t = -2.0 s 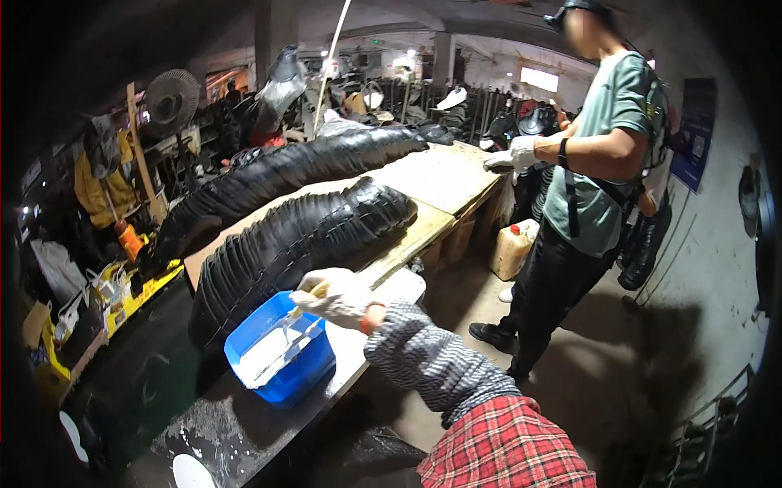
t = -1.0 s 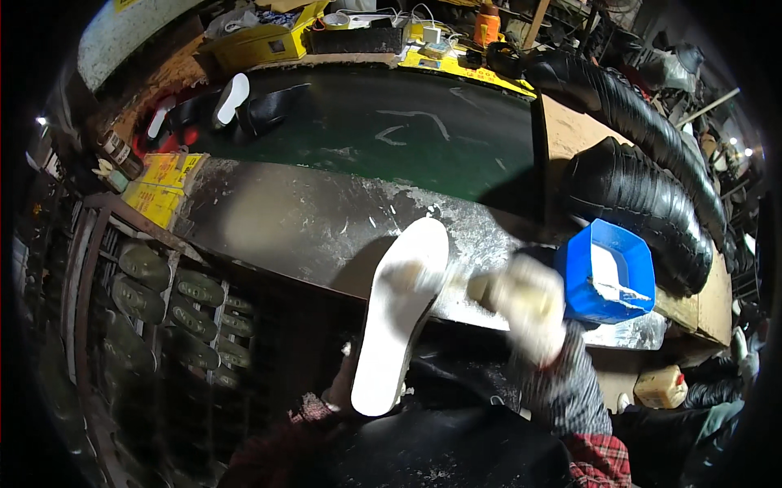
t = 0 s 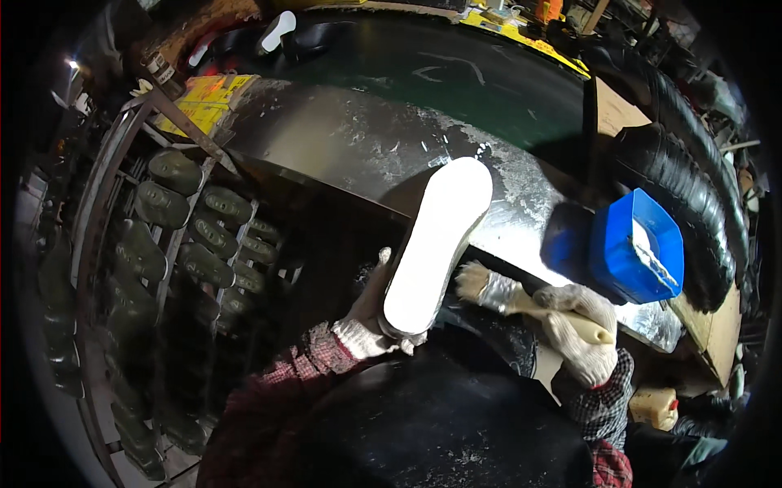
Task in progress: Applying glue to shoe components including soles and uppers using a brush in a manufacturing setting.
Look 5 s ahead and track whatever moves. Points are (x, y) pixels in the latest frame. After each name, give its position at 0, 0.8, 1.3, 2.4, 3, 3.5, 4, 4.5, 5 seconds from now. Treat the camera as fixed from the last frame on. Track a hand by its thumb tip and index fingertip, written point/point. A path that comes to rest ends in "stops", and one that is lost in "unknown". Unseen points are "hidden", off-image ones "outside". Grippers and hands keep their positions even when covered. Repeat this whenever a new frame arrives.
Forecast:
wooden-handled glue brush: (532, 305) (471, 269) (728, 344) hidden (731, 303) (671, 248) (689, 308) (485, 171) (408, 172)
green shoe last with white insole: (436, 248) (412, 241) (336, 63) (300, 36) stops
short stack of nested black shoe uppers: (678, 201) (678, 201) (678, 201) (652, 187) (639, 167) stops
black leather shoe upper: hidden hidden hidden hidden hidden (406, 158) (407, 171) (396, 229) (430, 206)
left hand: (374, 249)/(434, 273) (360, 242)/(419, 260) (355, 67)/(373, 71) (587, 79)/(595, 101) (545, 117)/(536, 116) (400, 217)/(396, 196) (368, 145)/(379, 119) (402, 238)/(407, 227) (426, 246)/(427, 238)
right hand: (543, 325)/(538, 307) (484, 311)/(476, 285) (714, 362)/(723, 355) (725, 260)/(724, 264) (731, 298)/(737, 293) (673, 234)/(669, 243) (695, 321)/(695, 316) (494, 197)/(496, 165) (410, 224)/(407, 175)

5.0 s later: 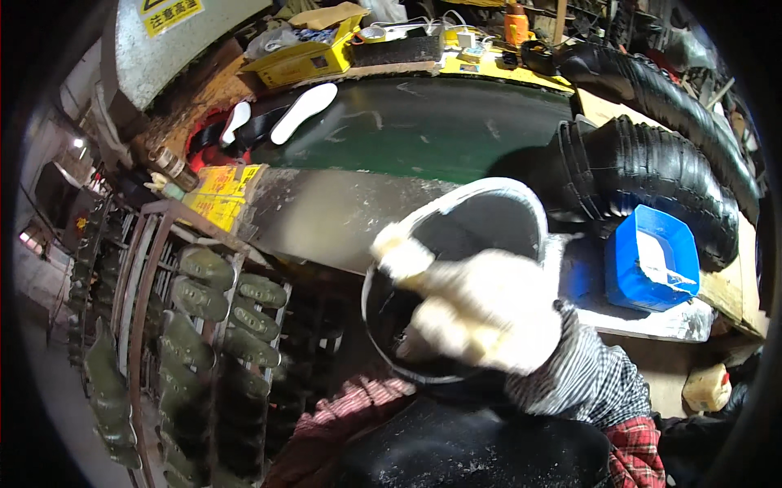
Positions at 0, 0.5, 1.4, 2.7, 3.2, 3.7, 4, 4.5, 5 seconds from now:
wooden-handled glue brush: (428, 278) (546, 364) (582, 258) (499, 344) (723, 260) (698, 269) (690, 270) (539, 281) (523, 340)
black leather shoe upper: (455, 274) (469, 267) (431, 307) (305, 122) stops
green shoe last with white insole: hidden hidden hidden (110, 349) (213, 241) (427, 297) (427, 302) (445, 310) (437, 289)
left hand: (456, 312)/(456, 304) (440, 282)/(438, 271) (431, 331)/(433, 306) (107, 362)/(96, 372) (167, 335)/(201, 287) (386, 337)/(436, 347) (381, 323)/(443, 351) (389, 332)/(448, 343) (394, 318)/(446, 336)
right hand: (436, 323)/(428, 279) (566, 376)/(560, 360) (592, 264)/(589, 249) (534, 355)/(520, 329) (732, 292)/(732, 274) (709, 264)/(703, 266) (713, 267)/(701, 263) (555, 280)/(542, 275) (505, 345)/(509, 336)

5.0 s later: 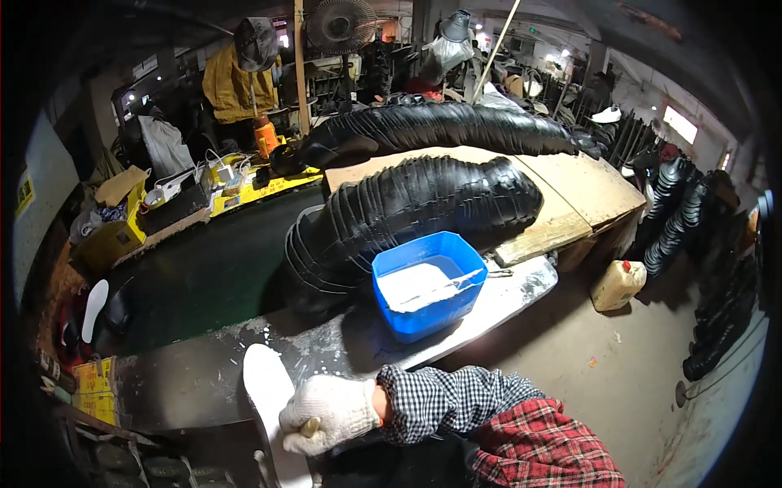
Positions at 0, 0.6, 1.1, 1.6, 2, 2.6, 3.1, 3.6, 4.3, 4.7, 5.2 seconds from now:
wooden-handled glue brush: (308, 427) (326, 429) (346, 442) (317, 450) (317, 416) (368, 393) (456, 310) (475, 251) (275, 386) (351, 350) (320, 438)
green shoe last with white insole: (274, 412) (265, 408) (291, 408) (299, 423) (288, 428) (114, 304) stops
black leather shoe upper: hidden hidden hidden hidden hidden hidden (275, 260) (229, 380) (280, 421) (263, 417) (266, 380)
left hand: (249, 450)/(297, 445) (252, 445)/(282, 416) (254, 444)/(296, 433) (257, 456)/(293, 444) (249, 460)/(292, 451) (245, 287)/(260, 304) (264, 283)/(247, 277) (214, 398)/(193, 370) (292, 440)/(292, 434) (276, 432)/(276, 423) (256, 403)/(265, 419)
right hand: (291, 438)/(298, 429) (309, 436)/(314, 432) (365, 447)/(349, 441) (332, 426)/(323, 415) (341, 435)/(314, 425) (393, 411)/(379, 392) (479, 331)/(475, 316) (478, 247)/(480, 251) (296, 403)/(281, 379) (331, 347)/(327, 344) (339, 427)/(323, 413)

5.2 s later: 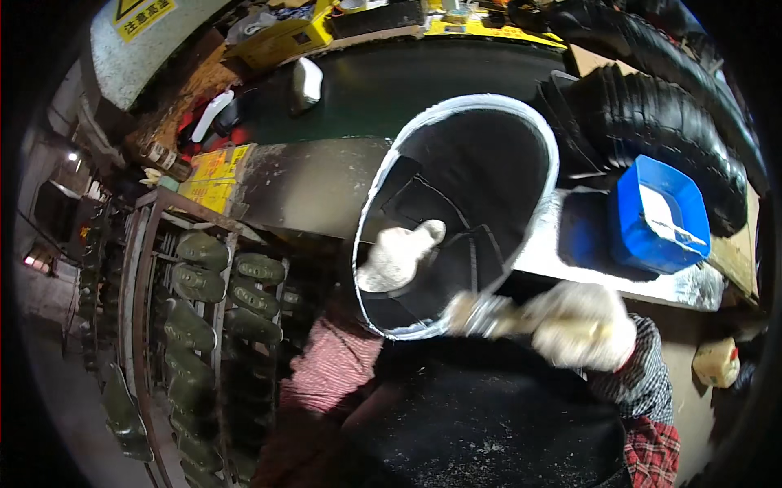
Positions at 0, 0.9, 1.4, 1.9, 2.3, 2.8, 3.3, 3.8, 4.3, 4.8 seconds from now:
wooden-handled glue brush: (519, 320) (551, 266) (521, 275) (466, 309) (626, 277) (686, 222) (620, 245) (490, 236) (514, 217) (499, 315)
black leather shoe upper: (452, 213) (384, 143) (320, 85) stops
green shoe last with white insole: hidden hidden (108, 427) (121, 419) (92, 338) (437, 223) (439, 260) (439, 268) (432, 250) (445, 233)
left hand: (435, 233)/(434, 256) (412, 168)/(410, 159) (155, 311)/(156, 298) (118, 401)/(118, 397) (108, 391)/(110, 354) (357, 259)/(413, 254) (378, 284)/(443, 300) (379, 298)/(442, 305) (384, 274)/(429, 305) (393, 295)/(421, 283)
right hand: (553, 320)/(543, 293) (568, 287)/(565, 265) (554, 266)/(537, 266) (506, 302)/(494, 296) (636, 278)/(631, 261) (696, 205)/(694, 215) (638, 256)/(627, 238) (515, 208)/(508, 212) (498, 231)/(494, 236) (477, 322)/(487, 311)

